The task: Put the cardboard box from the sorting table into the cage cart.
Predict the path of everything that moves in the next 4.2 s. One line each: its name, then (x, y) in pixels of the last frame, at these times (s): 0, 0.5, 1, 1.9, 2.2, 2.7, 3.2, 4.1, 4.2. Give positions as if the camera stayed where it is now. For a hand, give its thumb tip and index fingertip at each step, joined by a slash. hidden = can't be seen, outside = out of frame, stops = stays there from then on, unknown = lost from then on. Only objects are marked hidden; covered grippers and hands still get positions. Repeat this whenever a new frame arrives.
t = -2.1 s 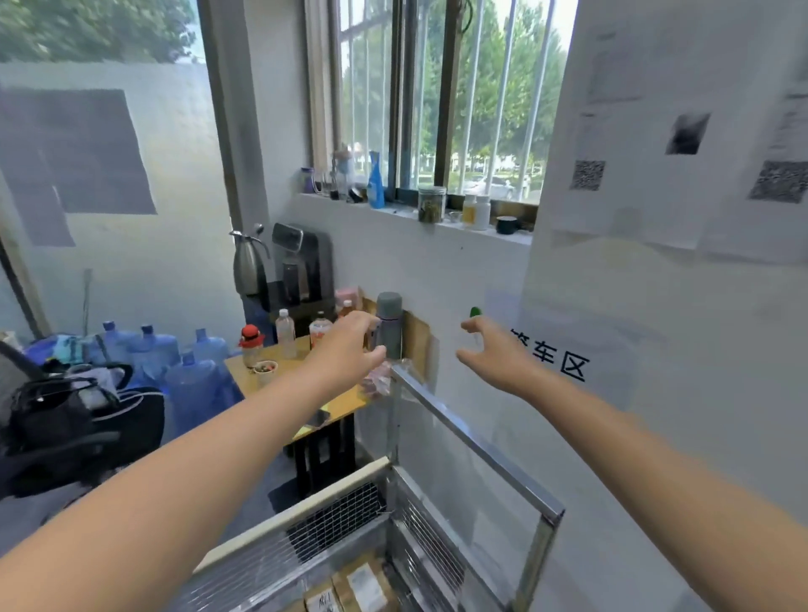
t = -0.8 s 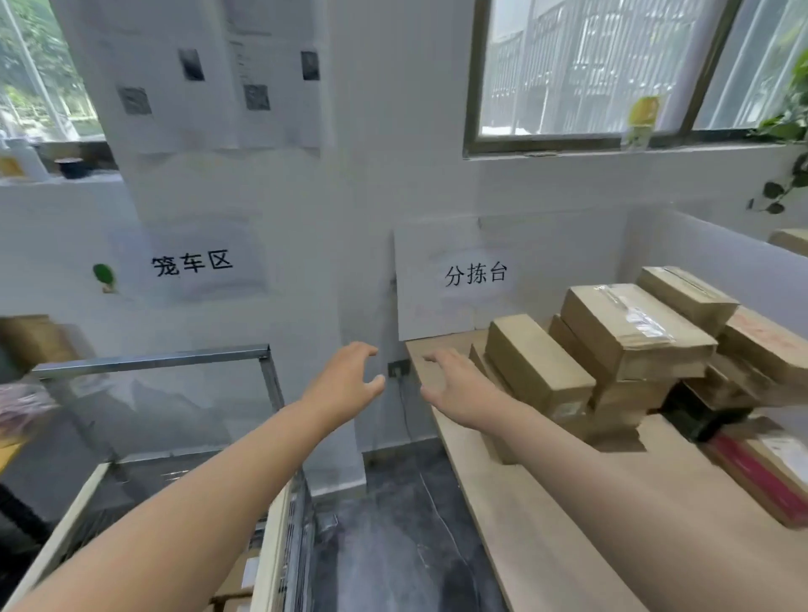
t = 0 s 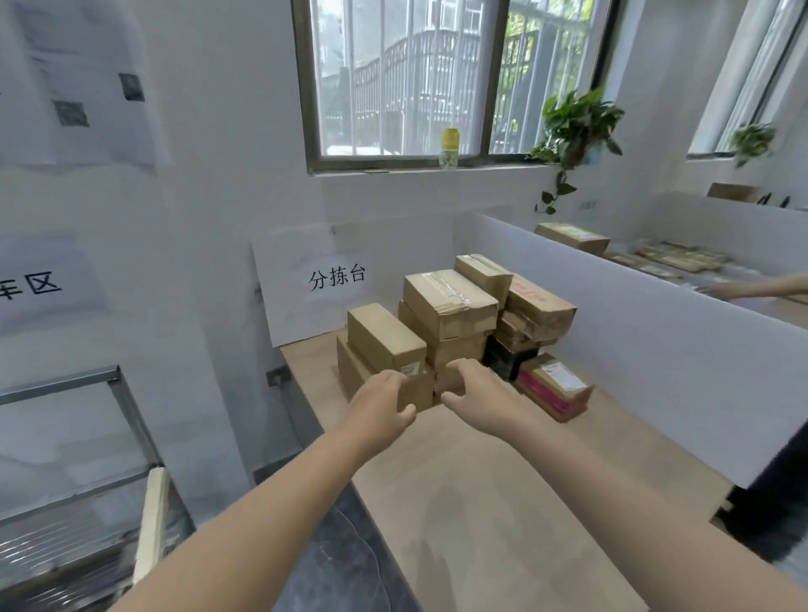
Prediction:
long narrow cardboard box: (385, 338) (385, 338) (385, 338) (385, 338) (385, 338) (388, 341) (395, 336) (503, 351) (509, 352)
left hand: (415, 401)/(405, 372) (448, 392)/(436, 368) (481, 389)/(462, 368) (410, 346)/(395, 335) (393, 343)/(376, 336) (384, 333)/(374, 350) (396, 344)/(386, 336) (510, 361)/(491, 369) (513, 362)/(496, 369)
right hand: (444, 390)/(448, 363) (497, 387)/(496, 355) (545, 376)/(529, 352) (445, 341)/(438, 328) (413, 333)/(411, 328) (390, 332)/(399, 330) (413, 340)/(412, 321) (536, 344)/(528, 323) (543, 343)/(532, 326)

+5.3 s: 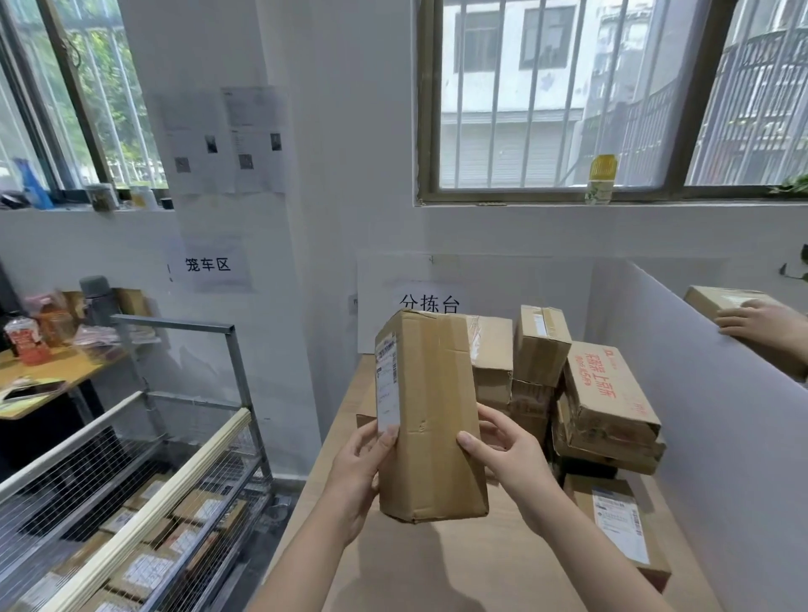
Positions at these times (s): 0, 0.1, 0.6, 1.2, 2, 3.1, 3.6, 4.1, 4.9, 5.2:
long narrow cardboard box: (429, 416) (429, 415) (404, 423) (266, 468) outside outside outside outside outside outside
left hand: (400, 428)/(395, 417) (402, 430)/(390, 415) (365, 434)/(367, 425) (236, 486)/(233, 477) outside outside outside outside outside outside
right hand: (458, 434)/(467, 403) (465, 432)/(476, 402) (446, 440)/(442, 411) (302, 474)/(305, 441) outside outside outside outside outside outside

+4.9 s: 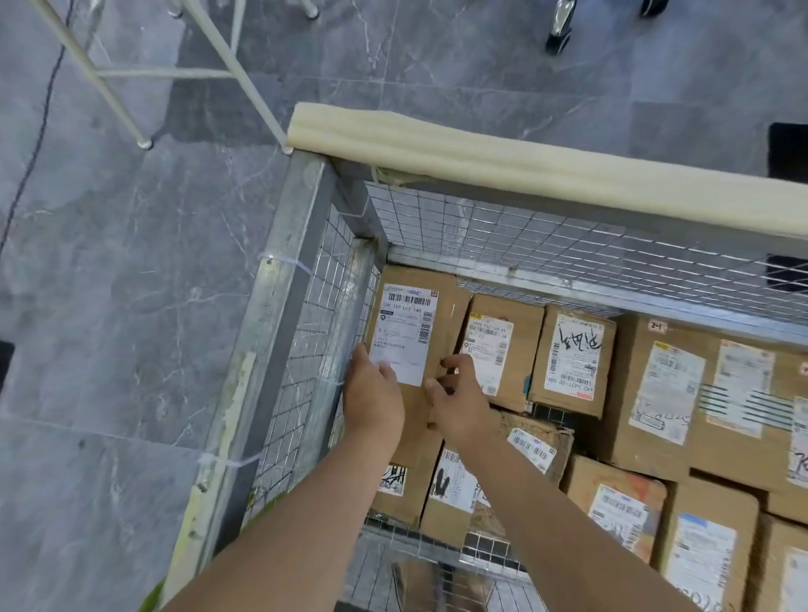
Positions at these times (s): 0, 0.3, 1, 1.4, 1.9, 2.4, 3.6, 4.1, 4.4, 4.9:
long narrow cardboard box: (408, 353) (406, 359) outside outside hidden hidden hidden hidden hidden hidden
left hand: (378, 361)/(367, 347) (397, 375)/(373, 332) unknown

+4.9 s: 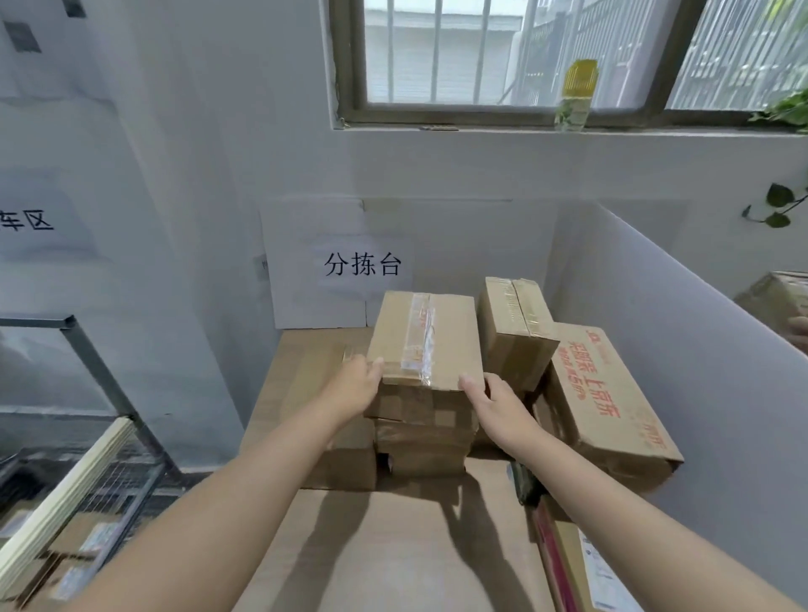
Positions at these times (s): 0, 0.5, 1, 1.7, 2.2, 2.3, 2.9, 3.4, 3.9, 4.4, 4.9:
wide taped cardboard box with crumpled edge: (425, 355) (409, 342) (363, 382) (334, 455) (330, 459) (337, 459) (318, 483) (369, 501) (380, 512) (345, 525) (340, 535)
left hand: (380, 357)/(371, 372) (348, 374)/(343, 374) (252, 514)/(260, 467) (193, 588)/(193, 560) (205, 603)/(173, 559) (207, 610)/(177, 558) (178, 611)/(161, 576) outside/(211, 564) (273, 601)/(288, 542) (267, 598)/(268, 534) (244, 582)/(269, 540)
right hand: (463, 371)/(465, 382) (459, 378)/(450, 366) (454, 434)/(451, 421) (394, 548)/(404, 466) (381, 556)/(395, 497) (376, 561)/(392, 507) (419, 505)/(389, 500) (425, 522)/(425, 484) (423, 532)/(413, 494) (373, 581)/(400, 490) (365, 579)/(374, 516)

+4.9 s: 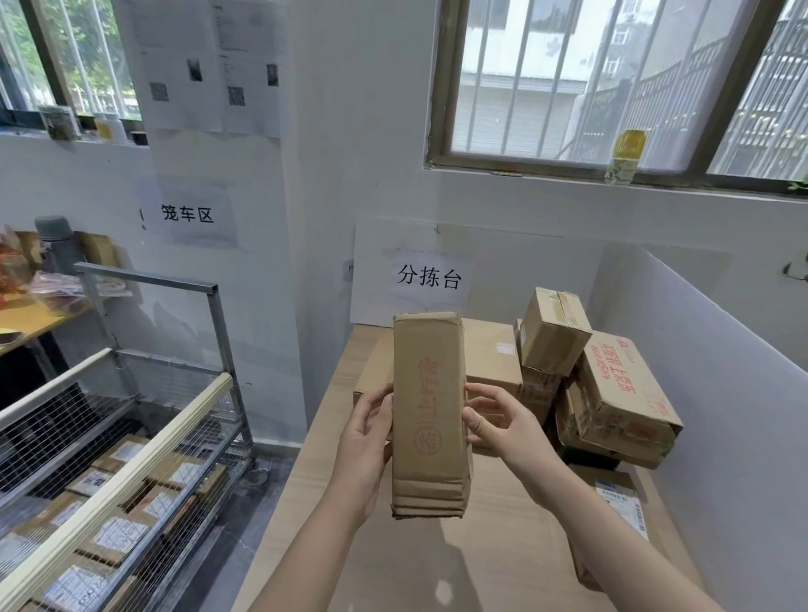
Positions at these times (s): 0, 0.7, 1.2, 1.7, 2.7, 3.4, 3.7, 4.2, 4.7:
wide taped cardboard box with crumpled edge: (431, 414) (435, 413) (441, 414) (446, 416) outside hidden hidden outside outside
left hand: (394, 399)/(404, 386) (436, 415)/(379, 363) (402, 401)/(381, 371) (371, 407)/(353, 373) outside unknown
right hand: (460, 410)/(463, 387) (443, 437)/(465, 389) (480, 399)/(487, 367) (508, 373)/(495, 353) outside outside outside outside outside

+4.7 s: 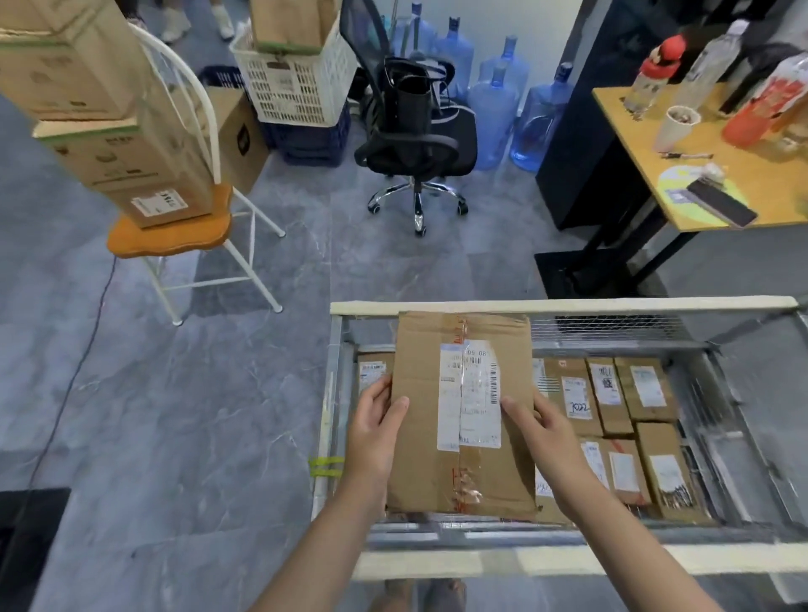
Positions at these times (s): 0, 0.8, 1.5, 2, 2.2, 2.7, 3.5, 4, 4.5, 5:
wide taped cardboard box with crumpled edge: (463, 414) (443, 378) (431, 390) (426, 391) (426, 389) (432, 382) hidden hidden hidden hidden
left hand: (404, 398)/(394, 376) (413, 375)/(406, 364) (406, 389)/(396, 381) (415, 393)/(408, 382) (411, 398)/(402, 378) (436, 369)/(439, 363) outside unknown
right hand: (504, 397)/(497, 388) (471, 366)/(477, 357) (453, 382)/(448, 379) (447, 389)/(446, 373) (445, 392)/(445, 375) (459, 364)/(470, 357) outside unknown

